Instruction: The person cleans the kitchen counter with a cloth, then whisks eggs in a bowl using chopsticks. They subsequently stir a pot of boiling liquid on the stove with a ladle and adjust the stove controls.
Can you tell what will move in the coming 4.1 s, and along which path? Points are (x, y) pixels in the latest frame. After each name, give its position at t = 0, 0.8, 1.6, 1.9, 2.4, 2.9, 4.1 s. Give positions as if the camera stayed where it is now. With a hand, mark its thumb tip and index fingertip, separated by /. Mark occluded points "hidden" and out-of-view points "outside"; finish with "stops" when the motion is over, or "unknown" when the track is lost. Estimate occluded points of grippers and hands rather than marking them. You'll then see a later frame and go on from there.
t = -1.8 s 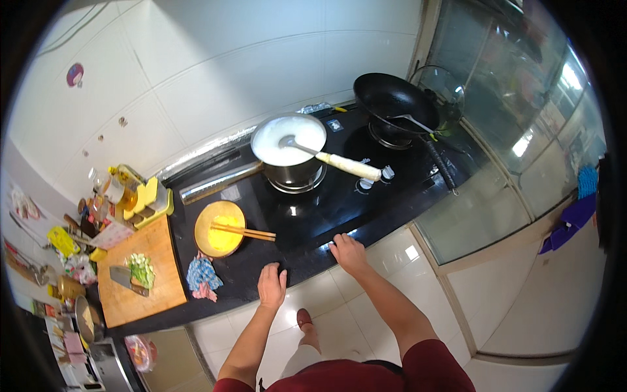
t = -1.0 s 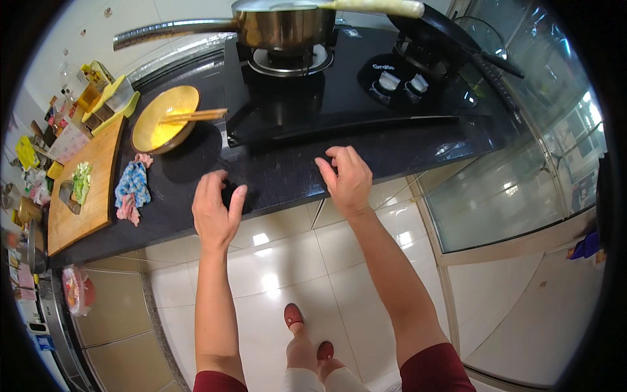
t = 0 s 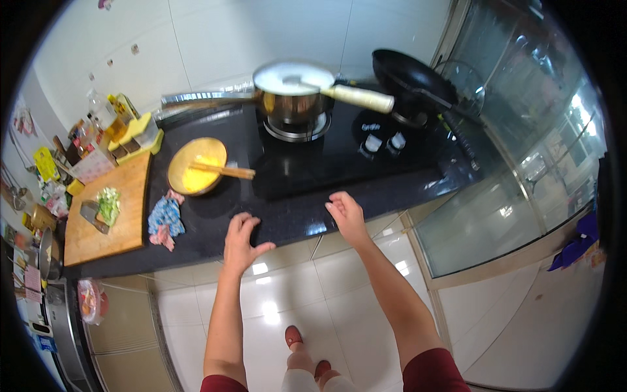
metal ladle with cream handle: (335, 92) (335, 92) (335, 92) (335, 92) (335, 92) (341, 81) (335, 82)
left hand: (272, 246)/(256, 222) (275, 272)/(263, 253) (315, 235)/(306, 211) (310, 231)/(302, 205) (303, 223)/(295, 199) (291, 226)/(283, 204) (259, 219)/(254, 203)
right hand: (329, 205)/(333, 199) (366, 145)/(376, 141) (368, 151)/(369, 150) (368, 152)/(370, 149) (357, 107)/(358, 82) (374, 104)/(365, 96) (367, 107)/(350, 93)

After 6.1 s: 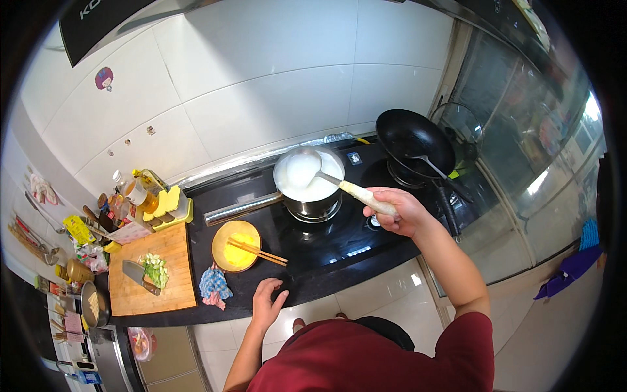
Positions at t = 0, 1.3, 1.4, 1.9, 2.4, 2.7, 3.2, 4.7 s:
metal ladle with cream handle: (345, 185) (335, 193) (336, 191) (348, 182) (346, 195) (335, 202) (331, 195) (325, 196)
right hand: (377, 193)/(363, 192) (362, 196)/(350, 198) (366, 196)/(353, 197) (382, 196)/(368, 191) (378, 218)/(367, 201) (363, 223)/(347, 206) (346, 225)/(344, 203) (459, 188)/(458, 174)

